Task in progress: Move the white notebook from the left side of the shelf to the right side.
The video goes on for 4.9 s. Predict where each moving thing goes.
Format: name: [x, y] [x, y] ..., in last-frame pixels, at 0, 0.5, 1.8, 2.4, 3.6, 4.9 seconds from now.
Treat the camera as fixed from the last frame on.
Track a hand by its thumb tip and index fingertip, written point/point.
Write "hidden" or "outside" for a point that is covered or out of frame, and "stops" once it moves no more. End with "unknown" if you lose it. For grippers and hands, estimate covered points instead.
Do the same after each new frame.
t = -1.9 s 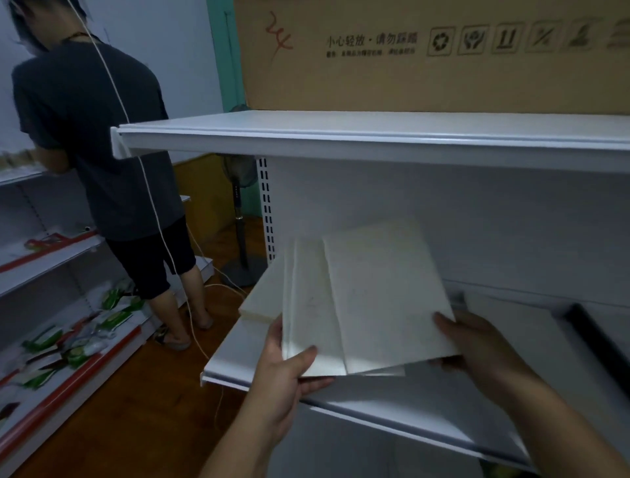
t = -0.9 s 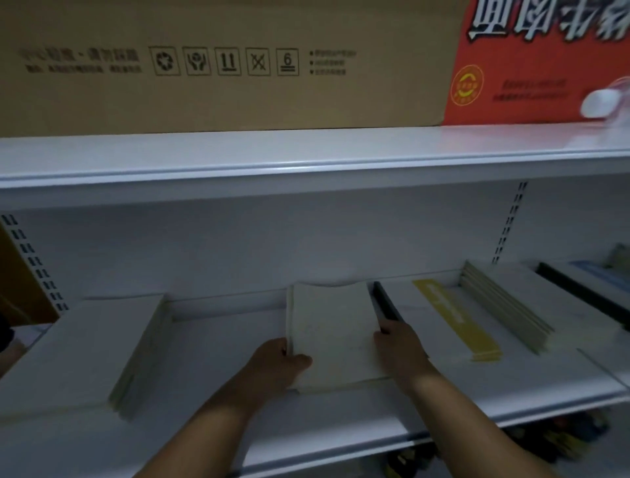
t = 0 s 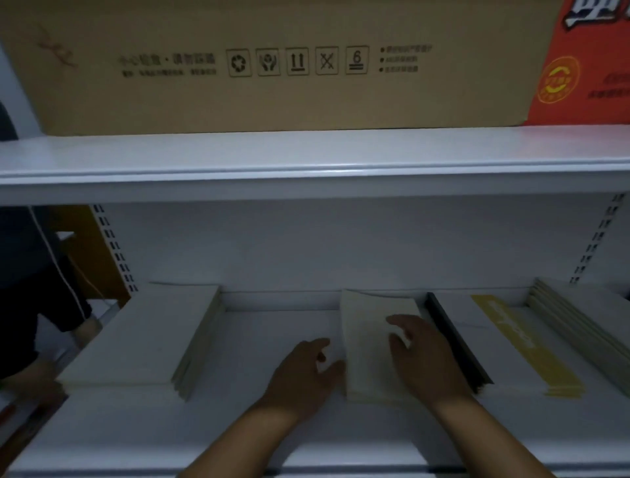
stack of white notebooks with faint pink specks: [150, 335] [173, 332] [221, 318] [137, 338] [147, 342] [231, 326]
left hand: [340, 353]/[330, 328] [206, 404]/[222, 365] [146, 362]/[146, 350] [70, 410]/[54, 359] [93, 409]/[77, 361] [189, 375]/[191, 338]
right hand: [395, 336]/[387, 319] [154, 333]/[182, 352] [235, 359]/[222, 359] [168, 364]/[169, 374] [162, 346]/[155, 335] [260, 351]/[253, 329]

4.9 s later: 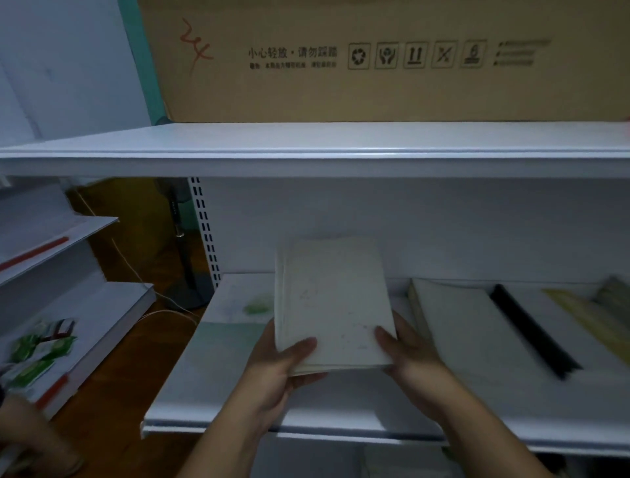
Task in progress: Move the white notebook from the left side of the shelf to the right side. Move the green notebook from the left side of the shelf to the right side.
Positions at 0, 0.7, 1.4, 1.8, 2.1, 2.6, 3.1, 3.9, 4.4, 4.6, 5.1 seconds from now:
stack of white notebooks with faint pink specks: [333, 304] [458, 321] [447, 319] [467, 321] stops
stack of notebooks with green tree cover: [231, 325] [231, 325] [231, 325] [231, 325] [266, 314] [253, 292] [201, 307] [256, 301] [209, 314] [201, 322] [246, 312]
left hand: [317, 342]/[307, 310] [469, 387]/[435, 332] [394, 328]/[371, 290] [277, 336]/[247, 299] [249, 336]/[222, 310] [255, 338]/[227, 285] [196, 361]/[169, 302] [228, 331]/[198, 300] [205, 350]/[175, 307] [196, 357]/[169, 315] [204, 355]/[175, 320]
right hand: [373, 326]/[364, 306] [524, 335]/[499, 319] [458, 296]/[459, 284] [262, 320]/[272, 327] [295, 320]/[293, 311] [286, 306]/[282, 291] [250, 325]/[266, 329] [303, 313]/[297, 287] [269, 310]/[281, 328] [264, 326]/[274, 334] [314, 310]/[306, 292]

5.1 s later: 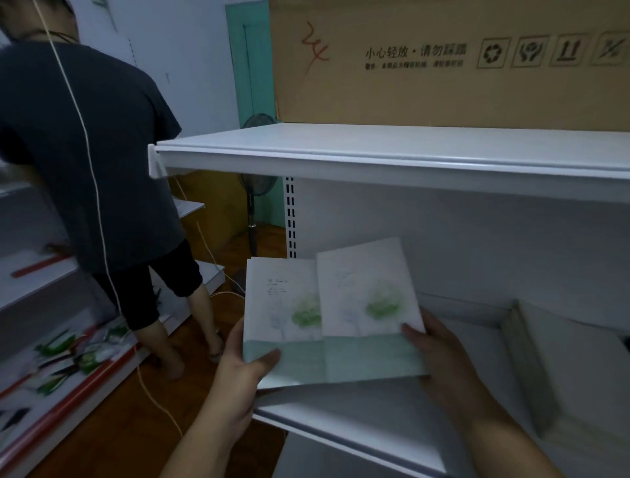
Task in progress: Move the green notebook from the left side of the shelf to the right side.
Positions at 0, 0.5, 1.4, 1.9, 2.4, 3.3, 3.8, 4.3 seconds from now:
stack of notebooks with green tree cover: [330, 317] [311, 321] [314, 316] [434, 340] [471, 355] [453, 354] stops
stack of notebooks with red-roofed house cover: hidden hidden hidden [333, 325] [333, 325] [333, 325] [354, 335] [306, 323]
left hand: [284, 352]/[261, 312] [297, 360]/[274, 315] [303, 349]/[278, 308] [410, 365]/[393, 326] [439, 412]/[420, 321] [338, 355]/[324, 311] [312, 348]/[305, 322] [304, 368]/[286, 323]
right hand: [397, 328]/[390, 307] [370, 311]/[350, 316] [440, 329]/[437, 295] [463, 374]/[445, 344] [489, 377]/[474, 352] [327, 340]/[361, 298] [372, 343]/[370, 326] [331, 341]/[332, 322]

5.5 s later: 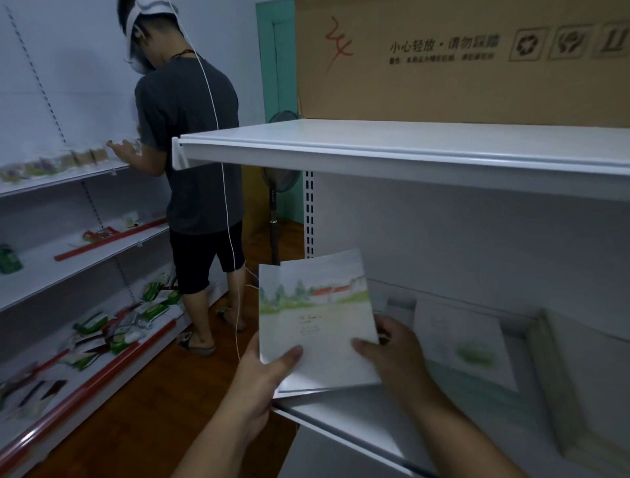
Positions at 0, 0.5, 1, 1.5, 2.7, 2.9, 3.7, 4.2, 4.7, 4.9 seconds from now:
stack of notebooks with red-roofed house cover: [320, 323] [281, 321] [265, 329] [289, 326] [263, 324] [328, 322] [349, 329] [347, 327] [339, 326] [338, 323]
left hand: [306, 350]/[290, 324] [273, 354]/[260, 319] [255, 358]/[246, 325] [281, 363]/[269, 325] [256, 349]/[245, 317] [288, 338]/[282, 317] [331, 371]/[331, 301] [321, 370]/[324, 295] [300, 362]/[315, 290] [298, 356]/[308, 286]
right hand: [349, 341]/[353, 322] [340, 345]/[375, 322] [396, 312]/[396, 288] [324, 329]/[326, 312] [421, 316]/[415, 284] [384, 331]/[373, 300] [374, 348]/[371, 331] [333, 350]/[375, 316] [343, 375]/[362, 315] [340, 369]/[363, 312]

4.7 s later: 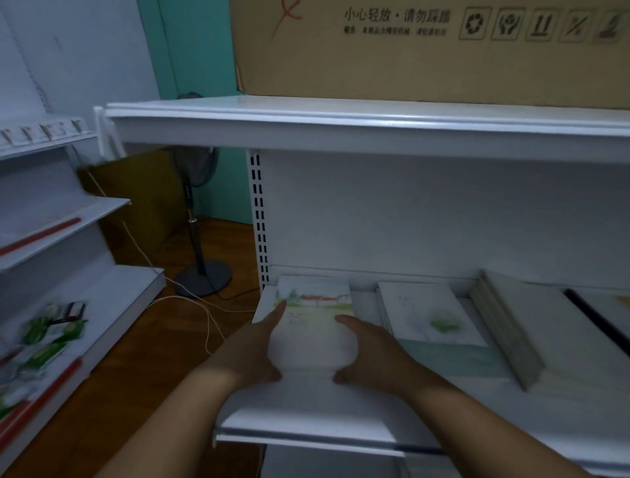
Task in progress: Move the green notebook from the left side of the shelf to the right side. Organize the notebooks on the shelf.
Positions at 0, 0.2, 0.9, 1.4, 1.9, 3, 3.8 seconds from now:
stack of white notebooks with faint pink specks: [551, 333] [551, 333] [551, 333] [551, 333] [551, 333] [568, 335] [540, 336]
stack of notebooks with green tree cover: [433, 328] [433, 328] [433, 328] [430, 327] [427, 326] [413, 328] [413, 328]
stack of notebooks with red-roofed house cover: [313, 325] [312, 322] [295, 319] stops
left hand: [281, 375]/[282, 292] [277, 370]/[273, 289] [381, 365]/[372, 277] [409, 383]/[400, 296] [414, 389]/[394, 295] [539, 391]/[539, 300] [503, 295]/[494, 303]
right hand: [331, 377]/[336, 308] [327, 372]/[337, 305] [410, 365]/[420, 284] [459, 386]/[446, 312] [451, 388]/[452, 306] [612, 408]/[571, 317] [563, 316]/[540, 310]

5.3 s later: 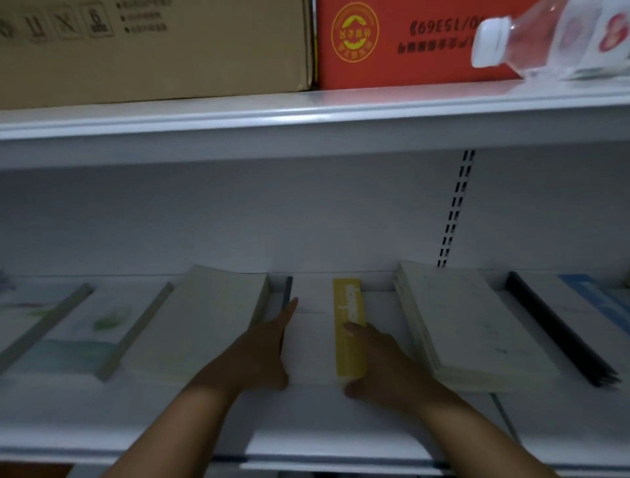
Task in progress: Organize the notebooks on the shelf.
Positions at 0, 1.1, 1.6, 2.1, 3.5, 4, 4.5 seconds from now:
white notebooks with yellow stripe: [323, 330] [307, 327] stops
stack of white notebooks with blue specks: [468, 323] [451, 326] [448, 322] [445, 325] [483, 324] stops
white notebooks with blue stripe: [586, 323] [586, 323] [586, 323] [586, 323] [547, 325] [549, 329] [555, 331]
left hand: [282, 384]/[297, 294] [474, 399]/[425, 291] [445, 387]/[442, 289] [428, 301]/[416, 303] [606, 386]/[577, 298] [600, 383]/[567, 287] outside/[555, 291]
right hand: [340, 385]/[342, 314] [505, 403]/[495, 309] [510, 397]/[488, 300] [489, 318]/[485, 294] outside outside outside

